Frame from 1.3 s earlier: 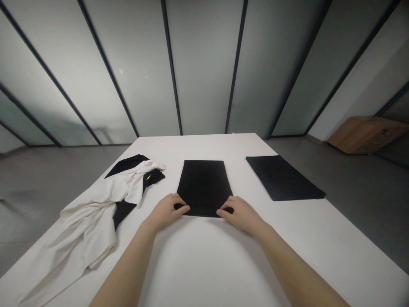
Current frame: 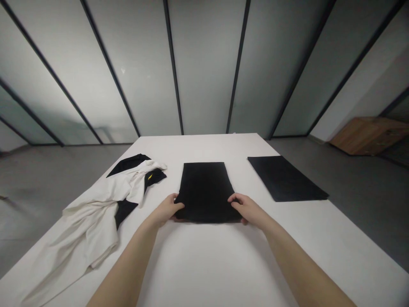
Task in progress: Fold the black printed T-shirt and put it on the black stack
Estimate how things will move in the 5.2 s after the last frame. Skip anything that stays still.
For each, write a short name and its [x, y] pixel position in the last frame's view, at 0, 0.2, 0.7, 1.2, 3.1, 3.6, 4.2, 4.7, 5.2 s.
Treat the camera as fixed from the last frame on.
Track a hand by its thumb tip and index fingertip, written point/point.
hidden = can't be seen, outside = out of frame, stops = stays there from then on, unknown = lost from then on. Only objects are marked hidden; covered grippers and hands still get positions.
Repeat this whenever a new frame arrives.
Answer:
folded black T-shirt: [205, 191] [205, 205] [206, 204] [206, 204] [213, 242] [212, 235] stops
left hand: [188, 205]/[184, 199] [189, 216]/[186, 219] [189, 198]/[187, 200] [190, 205]/[188, 204] [187, 206]/[185, 204] [184, 192]/[181, 192] [206, 208]/[207, 198] [182, 191]/[180, 185] [178, 189]/[181, 185]
right hand: [230, 206]/[229, 203] [234, 220]/[233, 217] [229, 201]/[228, 191] [229, 203]/[232, 201] [231, 208]/[229, 205] [228, 193]/[227, 184] [213, 209]/[206, 199] [221, 192]/[221, 183] [229, 188]/[224, 181]

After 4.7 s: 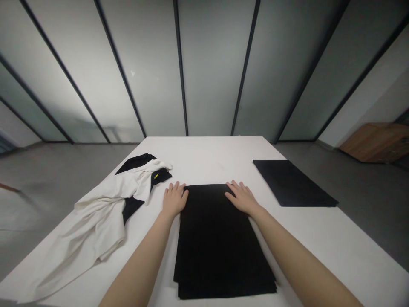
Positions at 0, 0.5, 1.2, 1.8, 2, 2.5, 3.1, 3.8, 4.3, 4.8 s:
folded black T-shirt: [217, 234] [217, 233] [217, 233] [217, 234] [217, 234] [217, 233] [217, 230] [217, 232] [216, 228] [212, 206]
left hand: [186, 191]/[185, 185] [183, 189]/[186, 185] [184, 192]/[188, 185] [186, 190]/[189, 187] [184, 190]/[188, 189] [187, 189]/[190, 187] [188, 184]/[188, 183] [193, 183]/[187, 180] [191, 193]/[190, 189] [194, 199]/[193, 200]
right hand: [225, 194]/[226, 185] [234, 190]/[228, 183] [234, 183]/[230, 183] [229, 190]/[224, 183] [231, 186]/[226, 184] [229, 188]/[226, 185] [234, 182]/[229, 181] [228, 185]/[228, 178] [233, 193]/[227, 187] [230, 190]/[225, 189]

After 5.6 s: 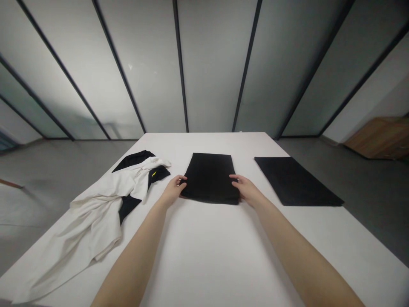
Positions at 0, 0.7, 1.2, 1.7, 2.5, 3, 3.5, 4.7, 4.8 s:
folded black T-shirt: [211, 177] [210, 177] [210, 177] [209, 176] [210, 178] [210, 176] [210, 175] [210, 205] [210, 204]
left hand: [189, 184]/[187, 181] [185, 195]/[185, 187] [187, 195]/[188, 187] [186, 194]/[188, 187] [190, 196]/[187, 192] [199, 201]/[198, 196] [194, 191]/[196, 189] [196, 187]/[198, 186] [202, 194]/[202, 186]
right hand: [229, 183]/[227, 177] [233, 199]/[231, 193] [226, 190]/[229, 181] [226, 186]/[226, 187] [232, 196]/[234, 195] [210, 202]/[206, 192] [213, 195]/[211, 191] [210, 201]/[203, 195] [205, 206]/[201, 192]

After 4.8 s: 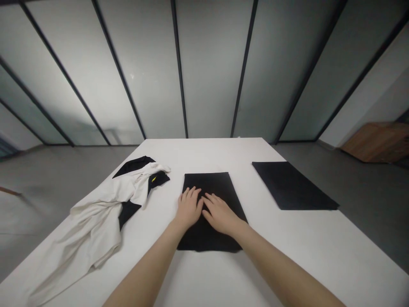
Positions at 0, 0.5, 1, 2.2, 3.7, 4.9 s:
folded black T-shirt: [209, 209] [209, 209] [211, 209] [215, 234] stops
left hand: [201, 199]/[201, 191] [199, 201]/[192, 189] [183, 188]/[179, 186] [184, 190]/[186, 187] [195, 195]/[188, 186] [184, 190]/[185, 182]
right hand: [204, 210]/[200, 197] [220, 195]/[221, 186] [225, 190]/[229, 178] [216, 199]/[212, 189] [214, 195]/[214, 185] [227, 186]/[226, 179]

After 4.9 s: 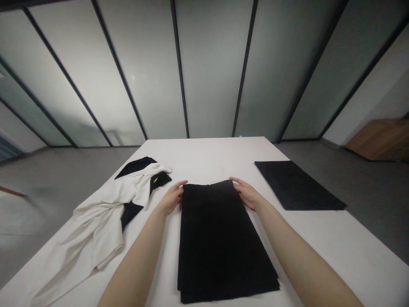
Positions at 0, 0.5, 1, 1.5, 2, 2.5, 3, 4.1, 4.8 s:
folded black T-shirt: [219, 234] [218, 235] [219, 236] [218, 235] [218, 233] [217, 231] [216, 226] [216, 221] [210, 215]
left hand: [187, 190]/[187, 183] [186, 184]/[183, 193] [189, 186]/[184, 197] [189, 184]/[191, 191] [189, 185]/[191, 187] [191, 188]/[192, 188] [189, 187]/[187, 184] [188, 185]/[175, 180] [189, 190]/[187, 182]
right hand: [230, 186]/[229, 179] [230, 181]/[230, 186] [231, 184]/[234, 193] [232, 183]/[225, 189] [230, 186]/[228, 183] [228, 187]/[227, 184] [229, 187]/[228, 182] [229, 185]/[231, 178] [232, 184]/[230, 177]

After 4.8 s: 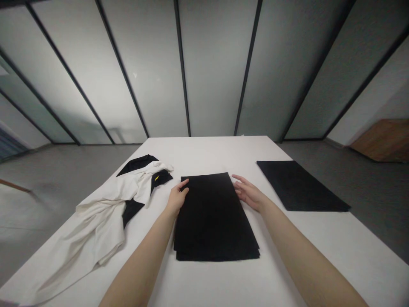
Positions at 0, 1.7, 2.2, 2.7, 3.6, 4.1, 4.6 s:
folded black T-shirt: [211, 214] [215, 192] [215, 207] [215, 206] [286, 143] [300, 184] [301, 189]
left hand: [190, 189]/[188, 180] [176, 179]/[176, 184] [179, 200]/[180, 191] [180, 190]/[182, 186] [171, 181]/[178, 184] stops
right hand: [234, 183]/[232, 176] [238, 189]/[236, 187] [239, 195]/[234, 191] [235, 186]/[229, 190] [310, 141]/[299, 133] [330, 196]/[321, 188] [292, 204]/[284, 197]

